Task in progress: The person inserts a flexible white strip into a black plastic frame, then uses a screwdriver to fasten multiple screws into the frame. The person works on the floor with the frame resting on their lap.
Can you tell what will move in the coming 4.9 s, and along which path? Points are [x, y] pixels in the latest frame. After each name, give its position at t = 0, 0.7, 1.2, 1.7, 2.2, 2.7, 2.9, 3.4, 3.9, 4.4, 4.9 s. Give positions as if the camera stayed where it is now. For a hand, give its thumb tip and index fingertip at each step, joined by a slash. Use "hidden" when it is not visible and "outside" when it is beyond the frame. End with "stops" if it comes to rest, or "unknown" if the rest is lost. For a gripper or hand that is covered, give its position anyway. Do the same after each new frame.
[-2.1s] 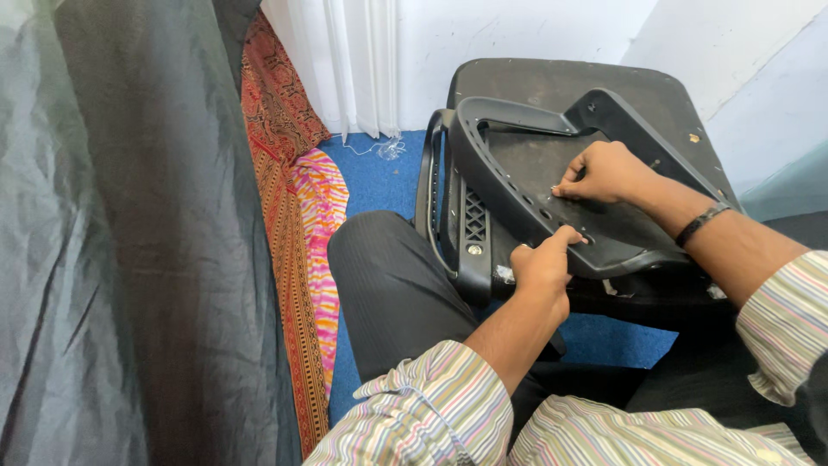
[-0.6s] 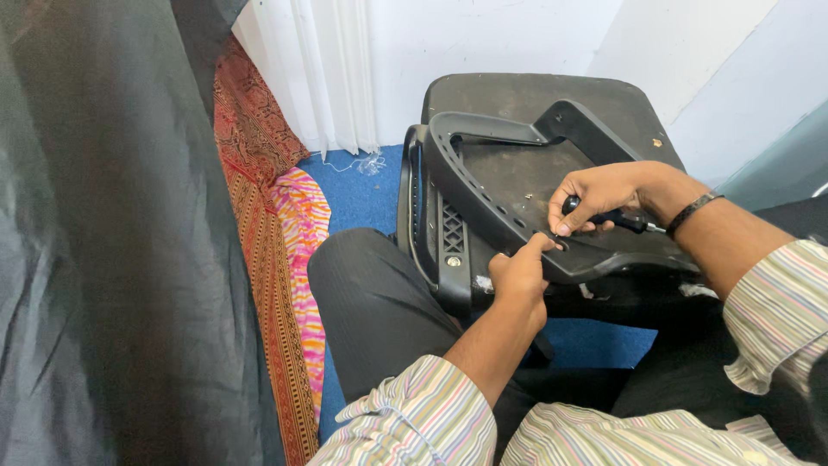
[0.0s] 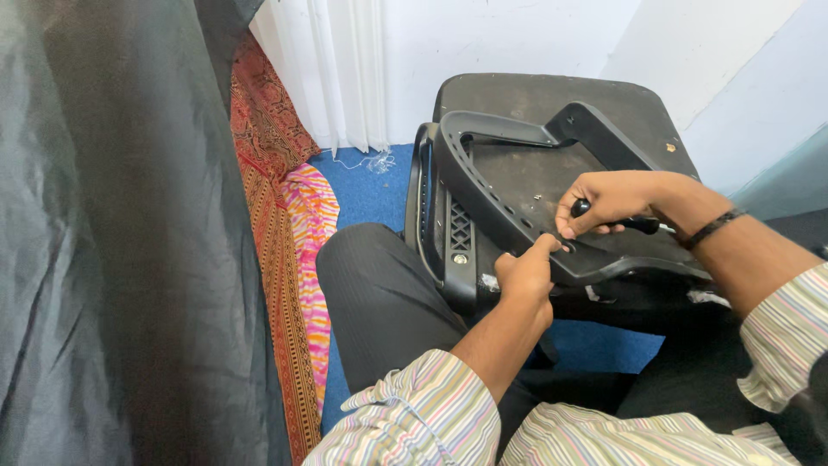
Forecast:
black-handled screwdriver: [631, 223] [648, 153] [649, 149] [638, 163] [637, 163] [636, 166] [637, 168] [629, 165] [626, 165] [629, 165] [617, 159]
right hand: [570, 240]/[573, 242] [646, 134]/[667, 102] [668, 129]/[703, 75] [652, 143]/[684, 89] [656, 143]/[683, 85] [668, 137]/[675, 99] [651, 139]/[669, 105] [659, 120]/[653, 94] [656, 124]/[649, 100] [650, 128]/[648, 91] [633, 131]/[634, 86]

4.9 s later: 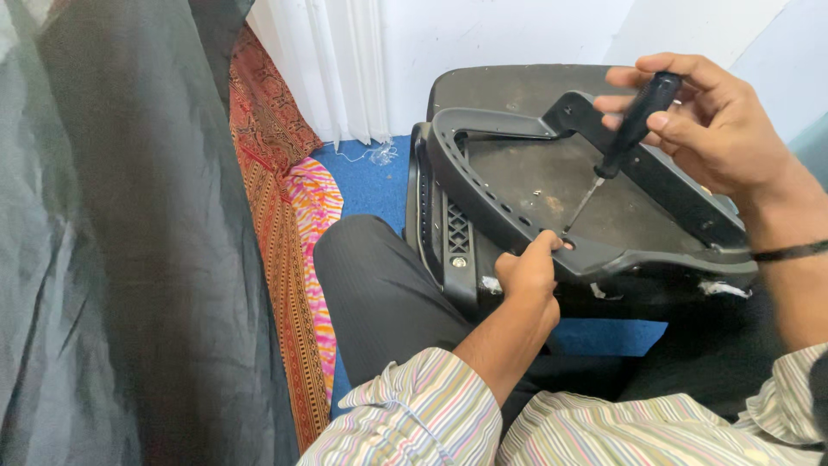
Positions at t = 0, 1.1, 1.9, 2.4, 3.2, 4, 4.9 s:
black-handled screwdriver: [618, 151] [621, 157] [620, 154] [610, 149] [607, 164] [616, 163] [622, 160]
right hand: [635, 122]/[636, 77] [646, 133]/[653, 76] [649, 120]/[651, 78] [640, 121]/[632, 71] [651, 65]/[650, 121] [671, 75]/[671, 120] [667, 74]/[652, 105]

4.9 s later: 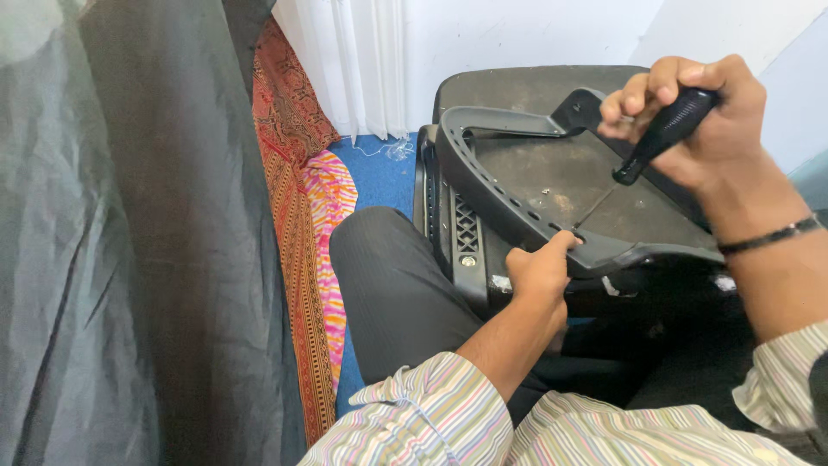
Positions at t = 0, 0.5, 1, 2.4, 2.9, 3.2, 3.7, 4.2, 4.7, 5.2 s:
right hand: [690, 72]/[673, 104] [730, 46]/[694, 109] [691, 59]/[702, 109] [700, 63]/[684, 69] [677, 84]/[672, 70] [665, 78]/[677, 101] [688, 39]/[684, 93] [702, 72]/[684, 115] [710, 82]/[693, 121] [695, 62]/[665, 96]

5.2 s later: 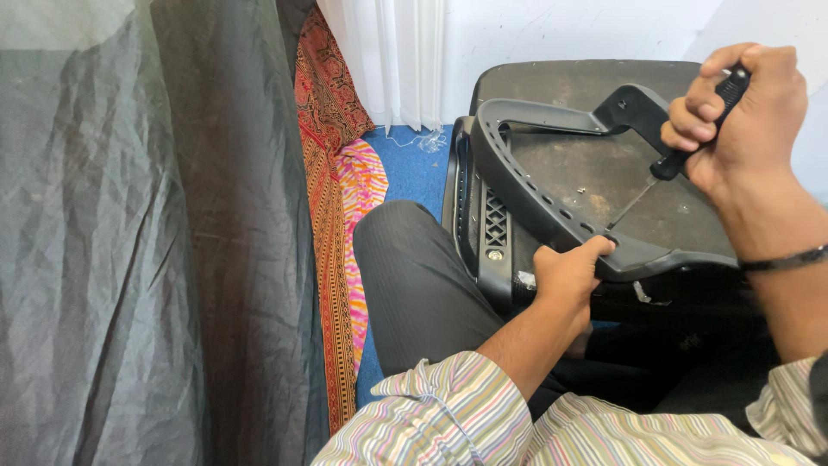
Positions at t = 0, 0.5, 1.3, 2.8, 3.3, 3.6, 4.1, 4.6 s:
black-handled screwdriver: [674, 160] [669, 155] [666, 151] [661, 155] [668, 151] [673, 153] [665, 149] [755, 182]
left hand: [611, 242]/[589, 245] [607, 242]/[587, 247] [609, 242]/[586, 246] [604, 244]/[582, 249] [605, 245]/[583, 248] [605, 244]/[580, 249] [606, 241]/[587, 244] [584, 227]/[568, 219]
right hand: [754, 63]/[717, 98] [733, 44]/[722, 70] [730, 65]/[705, 66] [674, 125]/[696, 71] [703, 114]/[717, 67] [696, 108]/[723, 67] [687, 114]/[731, 63] [708, 212]/[712, 203]

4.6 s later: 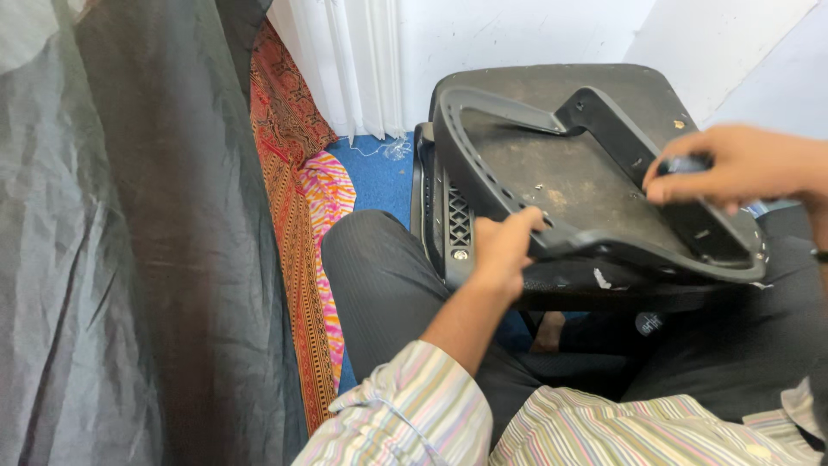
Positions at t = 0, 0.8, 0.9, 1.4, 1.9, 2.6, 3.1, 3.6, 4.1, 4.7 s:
black-handled screwdriver: [692, 166] [609, 177] [593, 159] [626, 138] [666, 197] [649, 205] [673, 152] [626, 153] [646, 156] [645, 157]
small metal screw: hidden [543, 186] [543, 186] [539, 184] [585, 220] [582, 222] hidden hidden hidden hidden
left hand: [541, 219]/[527, 213] [590, 226]/[557, 226] [586, 227]/[558, 226] [583, 222]/[553, 222] [582, 229]/[553, 228] [585, 227]/[564, 235] [581, 226]/[547, 226] [581, 223]/[559, 222] [583, 225]/[545, 227] [583, 226]/[542, 230]
right hand: [654, 197]/[658, 188] [587, 196]/[573, 194] [574, 179]/[565, 176] [543, 185]/[543, 175] [589, 224]/[595, 224] [584, 235]/[601, 235] [603, 139]/[608, 138] [632, 133]/[651, 73] [657, 132]/[688, 69] [654, 133]/[688, 68]

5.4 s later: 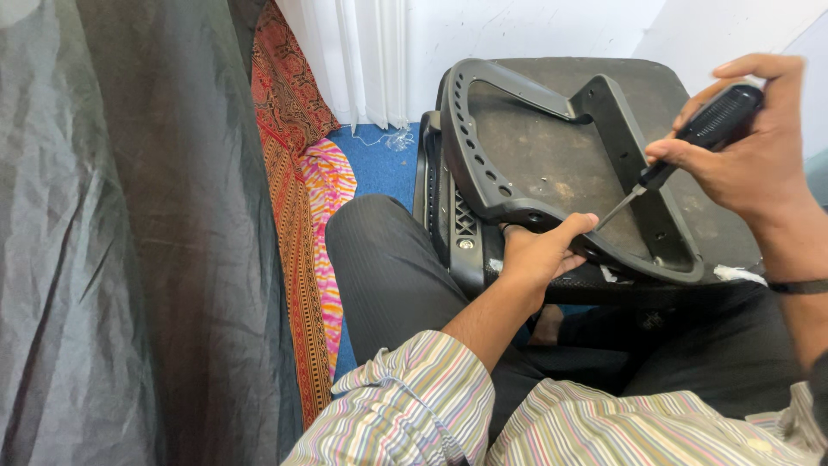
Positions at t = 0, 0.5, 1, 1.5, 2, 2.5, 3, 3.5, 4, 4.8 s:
black-handled screwdriver: [668, 164] [658, 162] [662, 162] [659, 159] [654, 158] [655, 154] [649, 153] [649, 157] [649, 153] [667, 159]
left hand: [592, 220]/[557, 225] [593, 220]/[576, 229] [592, 222]/[573, 229] [590, 220]/[584, 231] [587, 218]/[582, 230] stops
right hand: [653, 142]/[714, 79] [672, 141]/[676, 90] [703, 136]/[688, 91] [683, 139]/[676, 85] [669, 129]/[680, 81] [675, 124]/[687, 67] [689, 122]/[680, 67] [692, 109]/[693, 88] [691, 126]/[693, 80] [699, 101]/[692, 95]

